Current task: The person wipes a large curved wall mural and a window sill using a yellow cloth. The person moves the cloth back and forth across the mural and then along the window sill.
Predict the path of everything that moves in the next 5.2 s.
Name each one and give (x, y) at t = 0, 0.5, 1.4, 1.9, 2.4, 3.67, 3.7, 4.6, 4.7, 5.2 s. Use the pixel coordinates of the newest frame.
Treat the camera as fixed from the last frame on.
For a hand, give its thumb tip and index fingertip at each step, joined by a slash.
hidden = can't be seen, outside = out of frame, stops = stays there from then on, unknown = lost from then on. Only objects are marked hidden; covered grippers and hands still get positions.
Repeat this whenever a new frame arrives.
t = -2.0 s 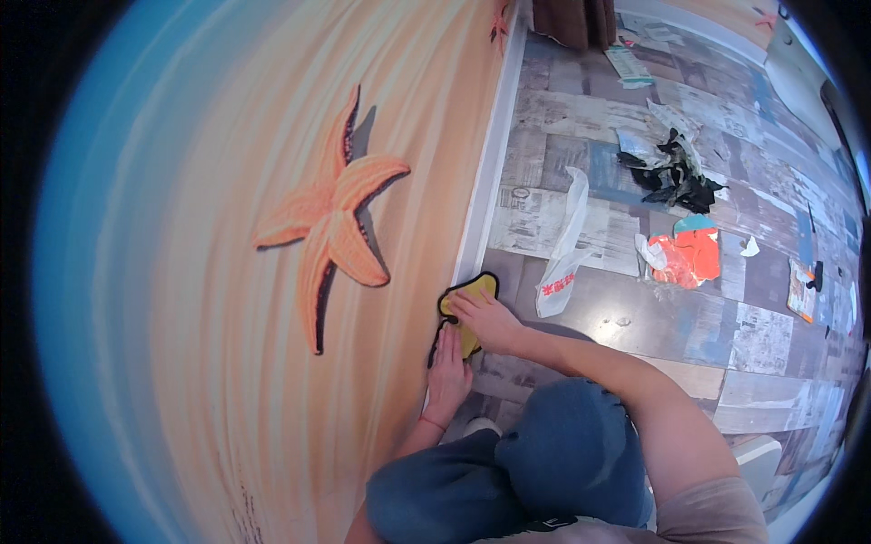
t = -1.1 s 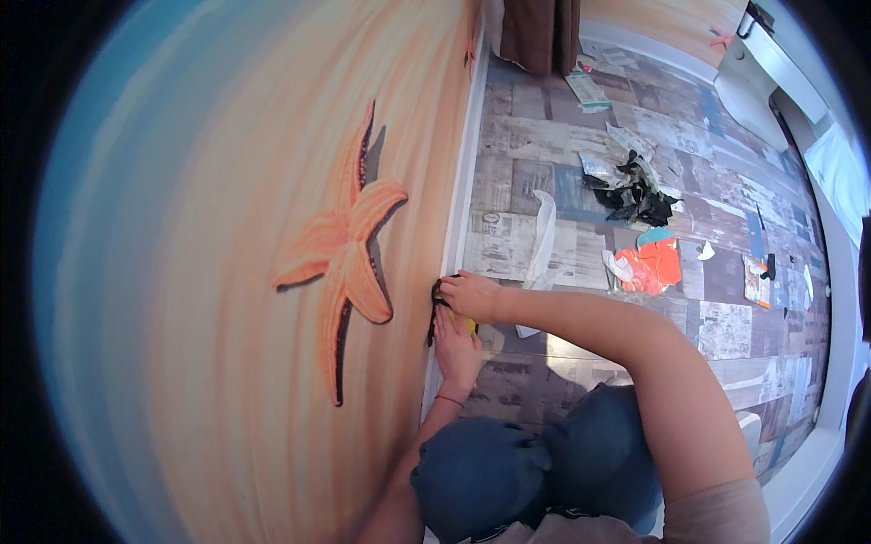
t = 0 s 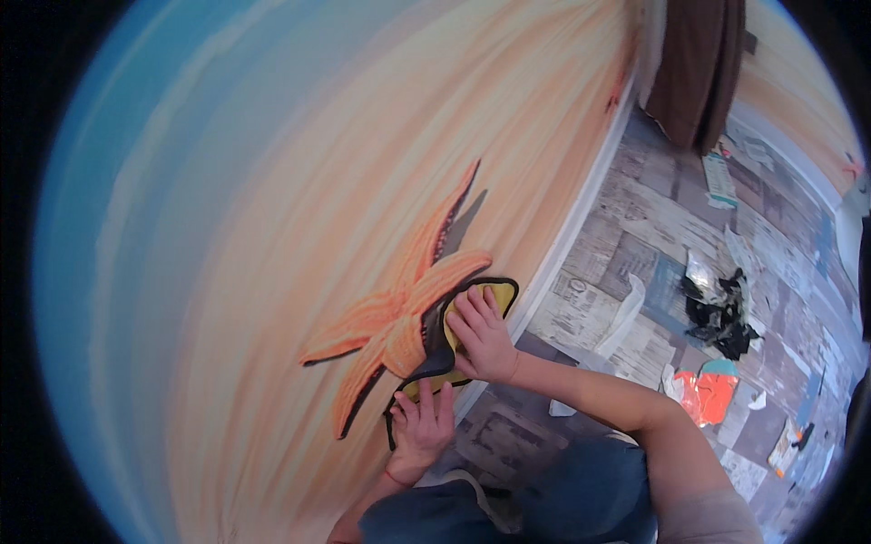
yellow cloth with black edging: (449, 351) (416, 350) (340, 365) (355, 382) (335, 407) (153, 383) (126, 382) (101, 293) (198, 309) (291, 278)
left hand: (440, 403)/(434, 383) (416, 389)/(393, 365) (354, 386)/(287, 367) (368, 402)/(306, 386) (352, 417)/(301, 397) (191, 425)/(125, 381) (162, 424)/(93, 382) (112, 304)/(68, 248) (216, 318)/(153, 265) (304, 265)/(261, 207)
right hand: (443, 355)/(439, 311) (405, 359)/(400, 310) (349, 368)/(311, 342) (369, 385)/(333, 366) (362, 397)/(318, 384) (185, 383)/(115, 345) (152, 378)/(88, 338) (135, 275)/(65, 213) (231, 297)/(155, 237) (321, 251)/(280, 177)

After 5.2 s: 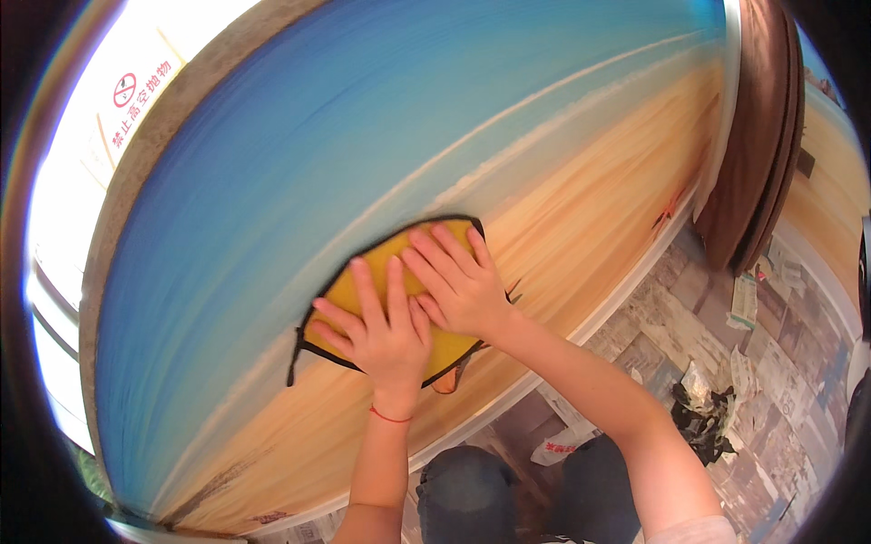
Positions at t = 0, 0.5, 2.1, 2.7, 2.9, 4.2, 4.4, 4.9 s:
yellow cloth with black edging: (401, 302) (477, 345) (456, 243) (390, 244) (377, 247) (497, 121) (496, 63) (535, 150)
left hand: (410, 297)/(397, 260) (477, 335)/(483, 309) (475, 282)/(447, 237) (424, 328)/(351, 277) (402, 285)/(318, 250) (487, 126)/(463, 78) (491, 73)/(471, 20) (531, 159)/(515, 113)
right hand: (421, 293)/(412, 250) (495, 352)/(492, 313) (475, 248)/(467, 193) (371, 260)/(340, 237) (368, 255)/(343, 233) (503, 115)/(492, 57) (508, 59)/(501, 1) (546, 147)/(542, 101)

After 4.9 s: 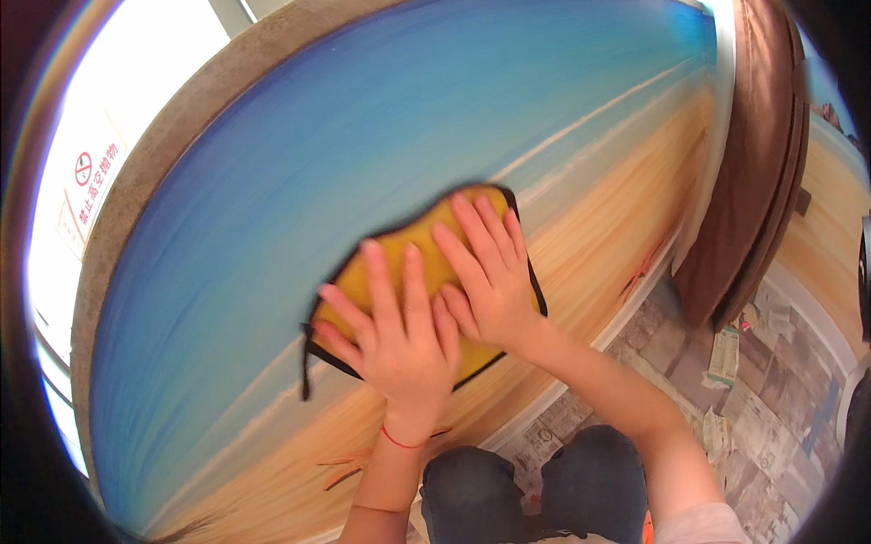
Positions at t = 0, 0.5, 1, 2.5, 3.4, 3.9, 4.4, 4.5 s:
yellow cloth with black edging: (429, 292) (493, 356) (510, 331) (535, 375) (559, 330) (580, 344) (592, 322) (598, 293)
left hand: (427, 298)/(401, 250) (493, 354)/(494, 325) (509, 330)/(517, 299) (533, 371)/(551, 347) (554, 344)/(568, 313) (573, 359)/(582, 329) (605, 344)/(607, 306) (610, 334)/(610, 292)
right hand: (447, 279)/(438, 224) (500, 346)/(504, 313) (519, 321)/(527, 290) (546, 380)/(559, 348) (572, 345)/(586, 307) (592, 354)/(600, 319) (607, 329)/(612, 298) (608, 301)/(616, 270)

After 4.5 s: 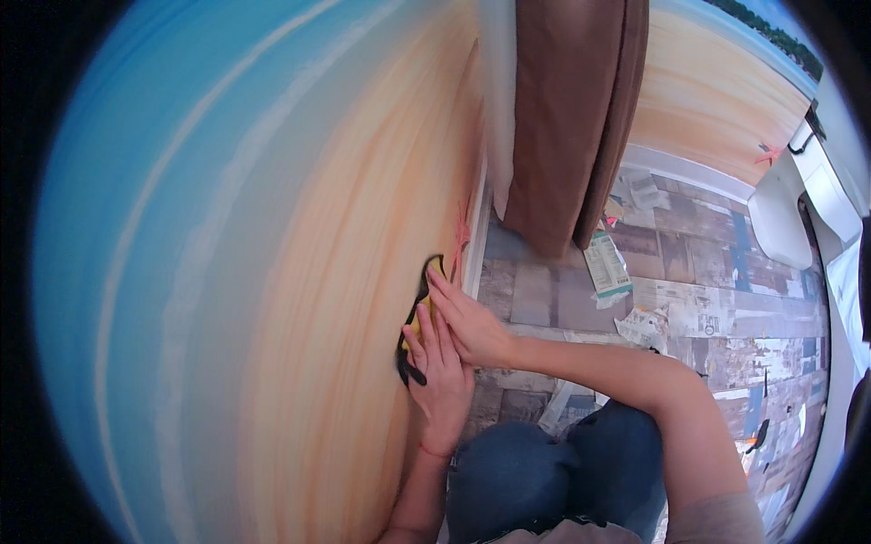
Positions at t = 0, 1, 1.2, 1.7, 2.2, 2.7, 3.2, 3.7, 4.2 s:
yellow cloth with black edging: (425, 321) (377, 313) (397, 321) (381, 298) (279, 216) (156, 91) (338, 222) (407, 250) (391, 178)
left hand: (467, 352)/(437, 312) (391, 366)/(350, 331) (403, 371)/(364, 335) (372, 321)/(317, 289) (287, 249)/(218, 189) (173, 143)/(106, 84) (345, 259)/(289, 205) (404, 273)/(389, 222) (401, 201)/(374, 150)
right hand: (441, 322)/(430, 283) (363, 333)/(333, 285) (382, 335)/(353, 294) (360, 311)/(321, 257) (282, 223)/(246, 139) unknown

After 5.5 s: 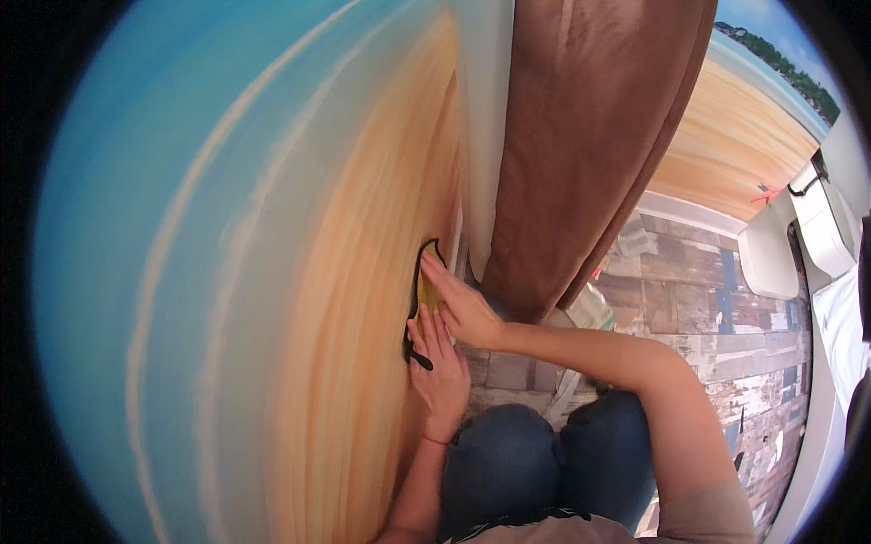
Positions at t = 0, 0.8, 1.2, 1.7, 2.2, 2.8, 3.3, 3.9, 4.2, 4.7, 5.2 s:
yellow cloth with black edging: (430, 299) (438, 310) (440, 311) (453, 332) (445, 344) (453, 306) (452, 336) (445, 325) (410, 298) (241, 362) hidden
left hand: (455, 350)/(434, 313) (452, 352)/(436, 324) (449, 357)/(436, 333) (449, 368)/(438, 345) (444, 377)/(434, 354) (452, 348)/(444, 322) (461, 374)/(449, 347) (451, 363)/(434, 339) (426, 335)/(399, 315) (314, 400)/(213, 427) unknown
right hand: (447, 305)/(427, 262) (448, 312)/(440, 272) (443, 318)/(438, 278) (448, 331)/(439, 297) (453, 338)/(439, 304) (457, 301)/(448, 267) (463, 329)/(449, 300) (442, 336)/(434, 303) (421, 302)/(398, 267) (267, 225)/(258, 70) unknown

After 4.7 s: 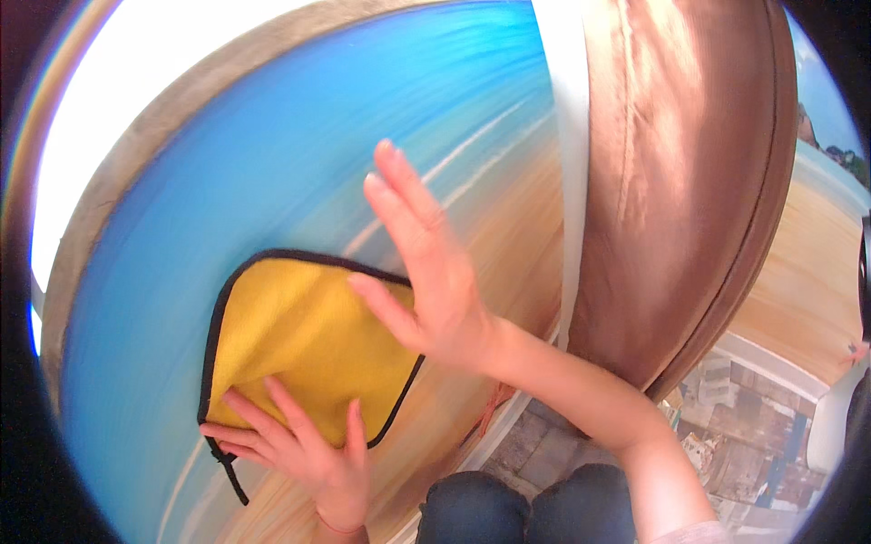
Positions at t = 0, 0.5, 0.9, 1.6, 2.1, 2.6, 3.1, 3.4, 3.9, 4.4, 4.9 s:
yellow cloth with black edging: (310, 351) (150, 508) hidden (57, 353) (87, 285) (101, 299) (113, 283) (102, 260) (163, 209) (88, 314) (205, 158)
right hand: (361, 279)/(367, 187) (211, 97)/(265, 15) (202, 93)/(267, 18) (215, 147)/(281, 40) (253, 100)/(254, 78) (167, 115)/(264, 72) (167, 197)/(178, 182) (152, 164)/(162, 139) (182, 195)/(195, 168) (91, 306)/(105, 261) (221, 149)/(225, 132)

